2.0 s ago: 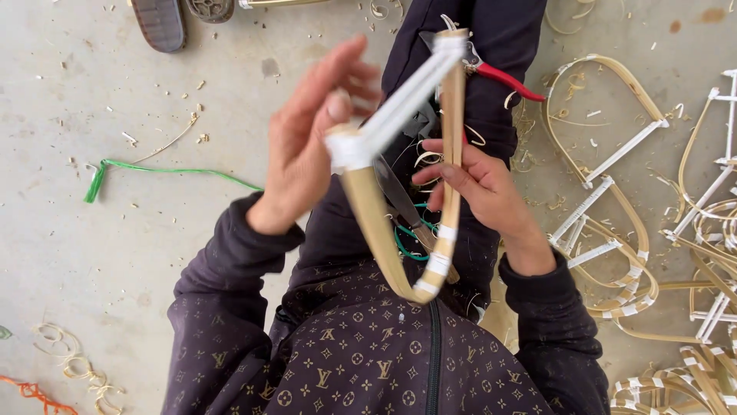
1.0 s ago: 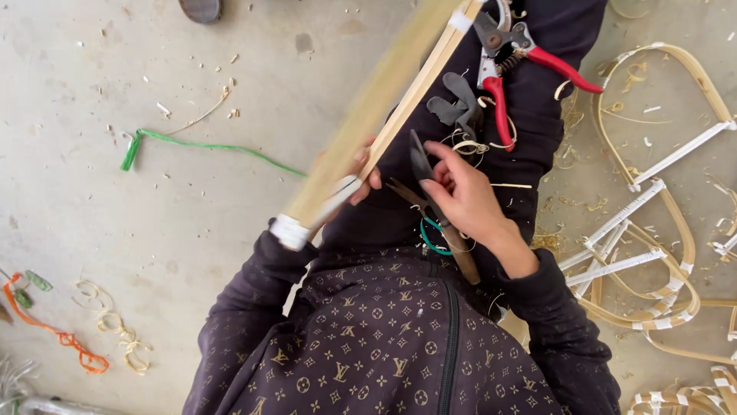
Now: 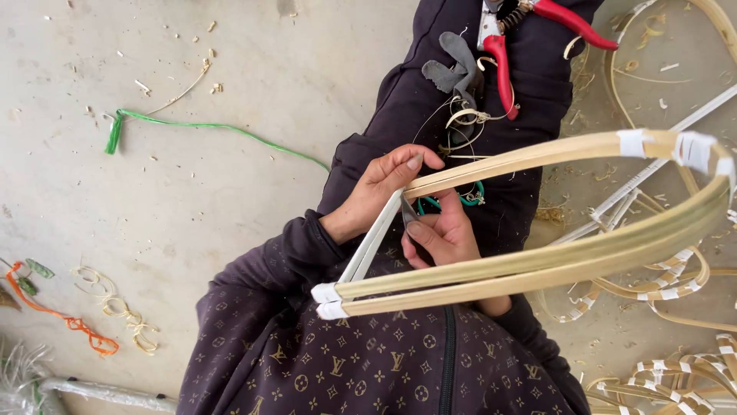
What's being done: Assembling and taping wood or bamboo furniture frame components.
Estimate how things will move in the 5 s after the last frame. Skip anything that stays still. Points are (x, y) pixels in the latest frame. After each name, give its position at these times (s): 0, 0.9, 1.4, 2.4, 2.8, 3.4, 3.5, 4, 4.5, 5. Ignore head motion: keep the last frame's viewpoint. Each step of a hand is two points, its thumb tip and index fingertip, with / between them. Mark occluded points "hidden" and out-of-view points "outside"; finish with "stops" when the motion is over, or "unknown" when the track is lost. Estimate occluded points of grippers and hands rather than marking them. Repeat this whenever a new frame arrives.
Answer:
U-shaped bamboo frame with white taped crossbars: (530, 225) (541, 287) (555, 266) (493, 269) (555, 263) (541, 265) (524, 278) (487, 277) (452, 286) (468, 291)
knife with wooden handle: (417, 228) (418, 237) (416, 235) (447, 214) (414, 232) (408, 236) (403, 234) (431, 221) (441, 215) (422, 228)
left hand: (414, 156)/(435, 164) (420, 169)/(438, 176) (407, 168)/(425, 174) (374, 194)/(390, 200) (401, 179)/(418, 189) (391, 184)/(408, 193) (392, 191)/(409, 204) (370, 192)/(384, 202) (345, 208)/(363, 219) (389, 212)/(411, 211)
right hand: (413, 227)/(417, 181) (417, 230)/(424, 176) (416, 230)/(423, 181) (447, 211)/(440, 188) (415, 230)/(417, 186) (405, 235)/(404, 197) (405, 235)/(406, 190) (438, 215)/(430, 216) (449, 209)/(443, 207) (423, 226)/(423, 201)

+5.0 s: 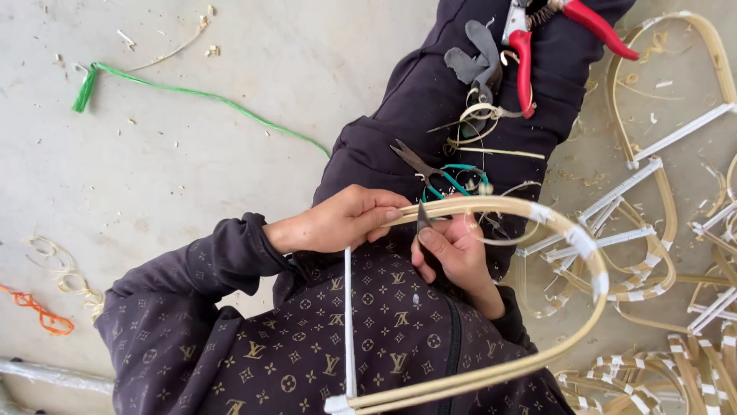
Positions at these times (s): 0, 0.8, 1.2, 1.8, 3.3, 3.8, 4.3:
U-shaped bamboo frame with white taped crossbars: (470, 302) (410, 313) (408, 318) (398, 279) (394, 205) (392, 272) (376, 276)
knife with wooden handle: (427, 231) (410, 237) (428, 237) (423, 226) (486, 267) (453, 260) (449, 265)
left hand: (395, 213)/(417, 212) (341, 244)/(362, 241) (334, 248)/(354, 241) (404, 214)/(421, 210) (381, 182)/(400, 166) (399, 198)/(417, 184) (385, 209)/(400, 192)
right hand: (429, 230)/(431, 202) (416, 239)/(409, 226) (435, 235)/(426, 225) (428, 216)/(422, 194) (457, 187)/(436, 163) (416, 212)/(417, 186) (415, 215)/(415, 193)

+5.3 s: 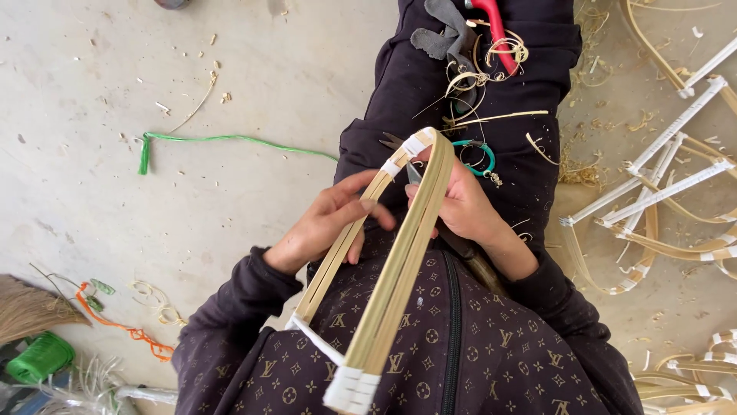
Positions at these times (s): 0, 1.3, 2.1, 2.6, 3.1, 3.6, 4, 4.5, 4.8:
U-shaped bamboo frame with white taped crossbars: (374, 263) (373, 272) (370, 264) (408, 185) (478, 174) (479, 174) (487, 180) (480, 178) (472, 182)
knife with wooden handle: (451, 236) (451, 247) (448, 244) (476, 229) (455, 237) (465, 221) (441, 226) (437, 225) (441, 217)
left hand: (367, 199)/(387, 178) (379, 184)/(398, 177) (384, 187)/(405, 185) (391, 173)/(408, 153) (393, 165)/(406, 153) (387, 182)/(401, 172) (396, 167)/(416, 158) (387, 175)/(404, 162) (384, 183)/(403, 174)
right hand: (413, 190)/(409, 155) (401, 197)/(400, 174) (404, 202)/(405, 172) (439, 155)/(434, 155) (405, 183)/(401, 151) (429, 168)/(427, 141) (409, 190)/(408, 147) (406, 196)/(402, 160) (415, 185)/(401, 175)

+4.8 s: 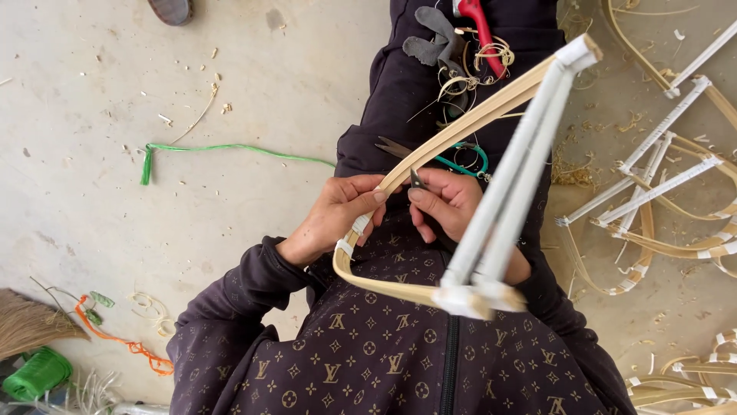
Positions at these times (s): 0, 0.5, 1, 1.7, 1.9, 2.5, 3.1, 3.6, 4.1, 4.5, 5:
U-shaped bamboo frame with white taped crossbars: (466, 190) (474, 209) (462, 187) (489, 201) (479, 197) (475, 174) (499, 207) (467, 197) (511, 230) (528, 235) (500, 222)
knife with wooden handle: (438, 225) (443, 234) (439, 230) (441, 241) (445, 236) (463, 225) (430, 230) (464, 219) (459, 223) (440, 225) (483, 213)
left hand: (381, 192)/(400, 183) (383, 182)/(400, 174) (380, 187)/(396, 181) (384, 176)/(404, 173) (383, 179)/(401, 178) (393, 192)/(411, 178) (395, 175)/(412, 183) (369, 193)/(382, 206) (386, 194)/(402, 205) (393, 187)/(410, 195) (380, 203)/(397, 212)
right hand: (412, 193)/(399, 184) (408, 196)/(400, 174) (407, 197)/(398, 180) (404, 204)/(401, 158) (411, 196)/(403, 172) (430, 179)/(430, 164) (409, 208)/(420, 161) (438, 183)/(443, 148) (435, 200)/(428, 174) (417, 214)/(422, 160) (472, 173)/(475, 148)

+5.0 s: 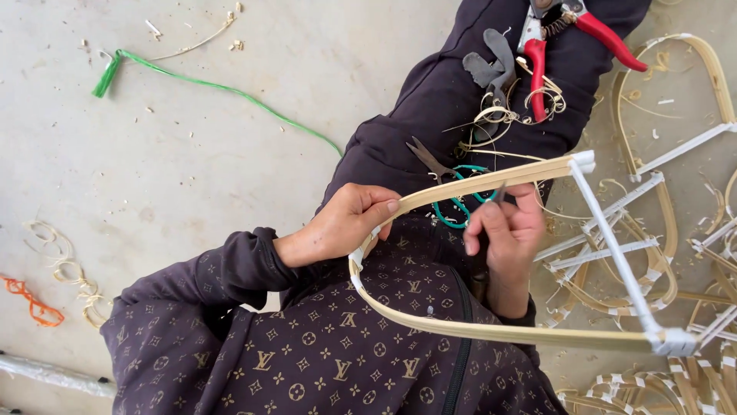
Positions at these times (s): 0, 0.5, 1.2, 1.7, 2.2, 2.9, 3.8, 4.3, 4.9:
U-shaped bamboo frame with white taped crossbars: (507, 256) (532, 276) (508, 254) (464, 273) (469, 275) (486, 281) (467, 284) (451, 289) (435, 286)
knife with wooden handle: (488, 242) (443, 232) (465, 229) (485, 246) (463, 250) (463, 239) (445, 233) (447, 233) (455, 241)
left hand: (395, 205)/(404, 218) (420, 194)/(439, 196) (392, 203)/(405, 213) (371, 219)/(387, 225) (375, 226)/(394, 227) (416, 206)/(430, 216) (409, 205)/(422, 207) (398, 212)/(411, 219) (382, 214)/(392, 223)
right hand: (490, 203)/(498, 181) (428, 222)/(449, 180) (452, 212)/(465, 182) (481, 211)/(489, 183) (451, 216)/(457, 190) (445, 227)/(460, 194) (430, 223)/(437, 201) (438, 222)/(437, 203) (446, 216)/(451, 196)

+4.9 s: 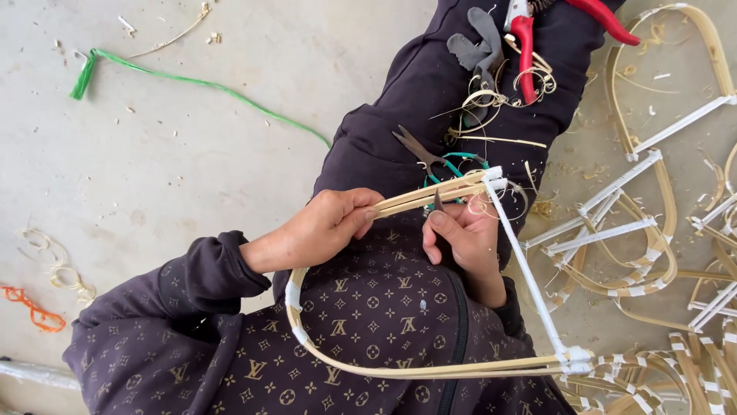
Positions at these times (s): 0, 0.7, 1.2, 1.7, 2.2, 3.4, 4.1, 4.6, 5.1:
U-shaped bamboo frame with white taped crossbars: (426, 282) (417, 286) (437, 277) (442, 272) (421, 290) (430, 274) (412, 195) outside hidden
knife with wooden handle: (446, 236) (450, 240) (450, 230) (458, 232) (444, 237) (459, 240) (478, 202) (496, 166) (435, 233)
left hand: (371, 210)/(381, 220) (367, 216)/(381, 224) (376, 207)/(388, 211) (384, 206)/(395, 215) (366, 217)/(380, 221) (365, 212)/(377, 226) (385, 184)/(402, 191) (335, 48)/(368, 57) outside
right hand: (437, 210)/(441, 190) (442, 217)/(436, 238) (435, 216)/(433, 224) (448, 213)/(447, 187) (434, 221)/(433, 229) (449, 226)/(476, 189) (468, 177)/(490, 130) (509, 179)/(577, 136) (631, 151)/(654, 137)

